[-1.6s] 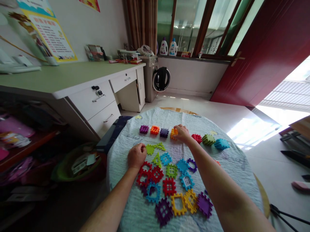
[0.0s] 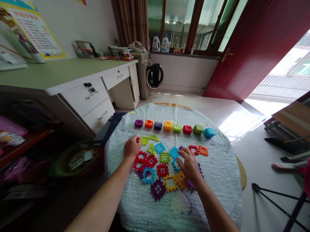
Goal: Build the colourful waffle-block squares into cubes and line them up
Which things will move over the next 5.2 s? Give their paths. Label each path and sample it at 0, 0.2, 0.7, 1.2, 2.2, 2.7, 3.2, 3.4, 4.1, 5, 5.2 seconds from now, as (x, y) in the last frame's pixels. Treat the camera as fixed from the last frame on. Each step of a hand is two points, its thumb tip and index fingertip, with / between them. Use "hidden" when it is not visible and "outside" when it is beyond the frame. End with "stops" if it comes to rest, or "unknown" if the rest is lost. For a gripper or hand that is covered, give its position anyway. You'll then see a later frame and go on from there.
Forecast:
solid light blue square: (174, 153) (172, 152) (173, 146) (160, 146) (160, 146) (175, 144) (173, 147) (176, 144) (211, 130) stops
light blue cut-out square: (159, 148) (159, 148) (159, 148) (159, 148) (159, 148) (173, 147) (172, 148) (175, 146) (209, 132) stops
right hand: (177, 159)/(176, 155) (173, 156)/(173, 154) (174, 147)/(173, 141) (163, 149)/(157, 148) (160, 151)/(160, 145) (174, 148)/(175, 140) (173, 152)/(174, 145) (176, 149)/(176, 143) (213, 135)/(209, 127) stops

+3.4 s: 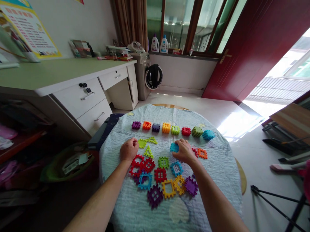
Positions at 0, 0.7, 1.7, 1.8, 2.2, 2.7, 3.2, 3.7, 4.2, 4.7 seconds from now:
solid light blue square: (174, 147) (210, 132) stops
light blue cut-out square: (174, 149) (209, 134) (207, 135) (208, 134) (209, 134) hidden hidden hidden hidden hidden
light blue open-frame square: (145, 180) (145, 180) (145, 180) (145, 180) (145, 180) (145, 180) (145, 180) (146, 181) (161, 162) (160, 161)
purple cut-out square: hidden (138, 179) (138, 179) (138, 179) (138, 179) (138, 179) (138, 179) (138, 179) (147, 169) (148, 165)
red window square: (148, 165) (148, 165) (148, 165) (148, 165) (148, 165) (148, 165) (148, 165) (148, 165) (153, 156) (154, 152)
right hand: (174, 152)/(175, 145) (212, 137)/(209, 129) (211, 138)/(207, 127) (211, 138)/(208, 127) (208, 148)/(208, 142) (203, 162)/(201, 160) (202, 163)/(201, 161) (150, 190)/(147, 176) (158, 169)/(155, 159) (148, 174)/(144, 165)

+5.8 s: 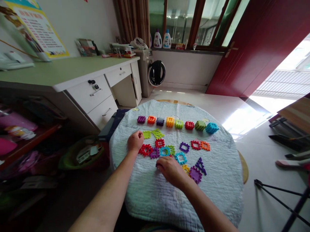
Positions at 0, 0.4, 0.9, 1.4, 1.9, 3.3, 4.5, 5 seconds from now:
solid purple square: (195, 175) (195, 175) (195, 167) (193, 162) (191, 160) (161, 127) (140, 118) (142, 117)
purple window square: (159, 168) (162, 160) (162, 160) (162, 160) (162, 160) hidden hidden hidden
right hand: (159, 168)/(156, 168) (184, 159)/(181, 155) (192, 170)/(190, 167) (192, 164)/(191, 159) (190, 163)/(189, 154) (159, 132)/(159, 125) (139, 121)/(140, 114) (173, 130)/(174, 124)

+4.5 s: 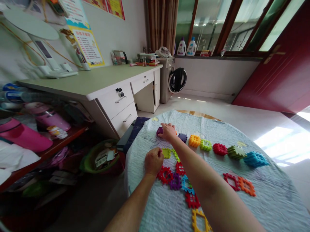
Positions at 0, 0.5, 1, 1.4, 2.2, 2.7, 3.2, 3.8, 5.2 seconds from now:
red open-frame square: (164, 174) (164, 174) (164, 174) (163, 173) (153, 168) (155, 163) (162, 173) (165, 175) (226, 147)
red open-frame square: (167, 177) (167, 177) (167, 177) (167, 177) (167, 177) (167, 177) (164, 178) (166, 179) (226, 150)
left hand: (160, 153)/(162, 154) (160, 153)/(162, 153) (161, 153)/(162, 152) (167, 181)/(167, 164) (155, 167)/(153, 172) (154, 169)/(159, 160) (161, 182)/(166, 173) (162, 181)/(165, 180) (224, 153)/(224, 147)
right hand: (158, 135)/(161, 126) (203, 157)/(204, 149) (237, 193)/(237, 184) (237, 193)/(237, 185) (239, 193)/(238, 186) (239, 193)/(238, 187) (240, 193)/(238, 187) (240, 193)/(238, 187) (242, 194)/(239, 187)

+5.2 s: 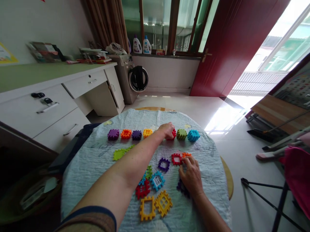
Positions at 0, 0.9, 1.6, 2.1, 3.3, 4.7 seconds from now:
left hand: (171, 138)/(172, 132) (144, 149)/(145, 143) (112, 168)/(108, 173) (110, 167)/(110, 159) (111, 167)/(113, 163) (112, 167)/(113, 164)
right hand: (183, 167)/(181, 161) (183, 167)/(181, 161) (182, 166)/(181, 162) (183, 168)/(181, 161) (173, 173)/(171, 170) (161, 188)/(149, 179)

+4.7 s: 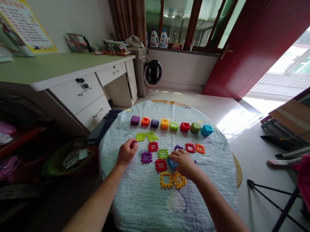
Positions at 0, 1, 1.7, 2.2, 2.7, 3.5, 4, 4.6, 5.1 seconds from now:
light blue window square: (172, 164) (172, 163) (207, 127) stops
dark purple open-frame square: (179, 149) (179, 149) (179, 149) (179, 149) (179, 149) (179, 149) (178, 151) (175, 150) (174, 143)
right hand: (177, 167)/(167, 159) (177, 166)/(172, 160) (212, 131)/(206, 124) (212, 131)/(212, 121) (205, 157)/(204, 153) (203, 155)/(202, 149) (177, 155)/(174, 147) (176, 148)/(173, 142) (173, 147)/(172, 140)

